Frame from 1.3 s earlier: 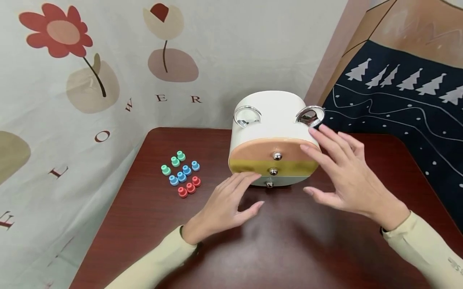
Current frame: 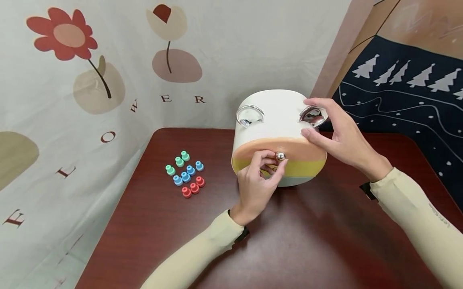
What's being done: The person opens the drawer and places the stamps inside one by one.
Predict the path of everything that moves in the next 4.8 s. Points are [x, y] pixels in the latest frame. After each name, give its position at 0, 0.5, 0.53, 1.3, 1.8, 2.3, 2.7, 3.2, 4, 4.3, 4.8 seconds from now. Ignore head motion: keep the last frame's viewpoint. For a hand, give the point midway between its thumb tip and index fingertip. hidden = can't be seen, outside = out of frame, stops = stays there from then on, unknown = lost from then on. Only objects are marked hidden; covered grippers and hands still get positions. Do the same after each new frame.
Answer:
peach drawer with silver knob: [279, 151] [280, 150] [279, 151] [282, 164] [280, 170] [278, 174] stops
left hand: [275, 160] [277, 159] [277, 158] [278, 177] [275, 185] [272, 194] [260, 200] [214, 193] [193, 180] [192, 181] [196, 180]

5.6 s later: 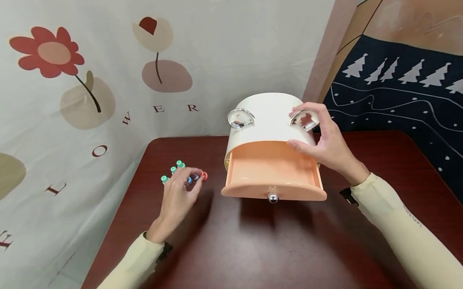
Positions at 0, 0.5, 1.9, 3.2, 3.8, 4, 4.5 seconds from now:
small red stamp: [204, 176] [217, 164] [244, 165] stops
small red stamp: [186, 197] [186, 197] [186, 197] [186, 197] [189, 197] [190, 197] [195, 199]
left hand: [196, 177] [207, 165] [234, 162] [184, 190] [183, 198] [185, 199] [187, 198]

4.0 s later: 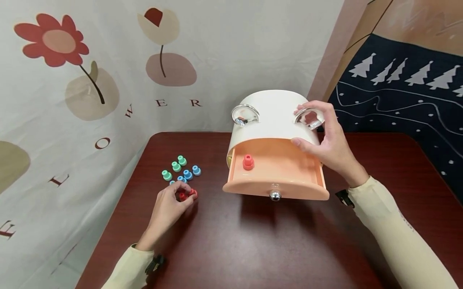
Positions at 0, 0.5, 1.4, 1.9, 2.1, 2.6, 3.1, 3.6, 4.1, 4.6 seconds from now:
small red stamp: [192, 193] [197, 195] [214, 168] [238, 168] [248, 169] [265, 169] [270, 172] [273, 174] stops
left hand: [186, 195] [189, 195] [203, 168] [229, 169] [237, 170] [254, 170] [260, 175] [263, 178] [254, 165] [216, 167]

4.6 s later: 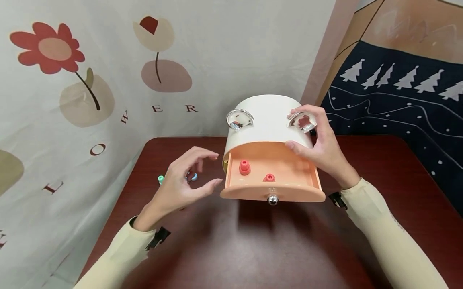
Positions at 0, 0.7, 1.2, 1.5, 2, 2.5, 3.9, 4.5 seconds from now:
small red stamp: hidden hidden [179, 200] [179, 204] [182, 201] [206, 166] [268, 161] [273, 155]
left hand: [212, 170] [187, 186] [175, 200] [172, 205] [174, 200] [194, 168] [264, 160] [252, 152]

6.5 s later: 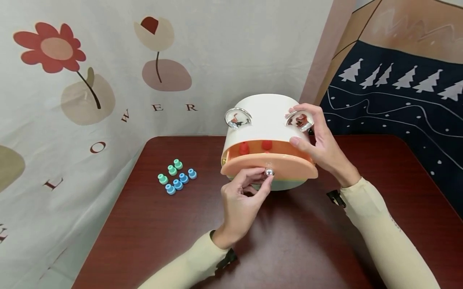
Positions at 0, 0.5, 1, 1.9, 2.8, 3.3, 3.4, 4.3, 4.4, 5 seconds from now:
peach drawer with silver knob: [270, 163] [268, 153] stops
yellow drawer with silver knob: hidden [276, 172] [276, 172] [274, 171] [269, 183] [270, 184] [270, 183] [271, 190] [271, 192] [271, 200]
left hand: [264, 176] [264, 163] [259, 171] [263, 176] [266, 198] [263, 195] [263, 194] [264, 208] [264, 211] [264, 227]
right hand: [288, 123] [289, 126] [280, 136] stops

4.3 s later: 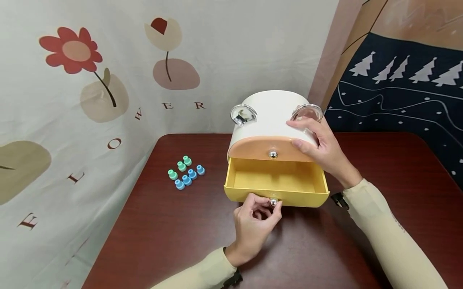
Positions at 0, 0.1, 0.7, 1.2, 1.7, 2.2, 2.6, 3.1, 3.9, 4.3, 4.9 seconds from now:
yellow drawer with silver knob: [276, 187] [276, 189] [276, 197] stops
small blue stamp: [179, 185] [179, 185] [179, 185] [179, 185] [179, 185] [179, 185] [179, 185] [179, 185] [178, 186] [182, 188] [182, 173]
left hand: [268, 204] [269, 207] [268, 223] [259, 231] [231, 212] [196, 177] [185, 168] [172, 174] [171, 184] [173, 185] [174, 174]

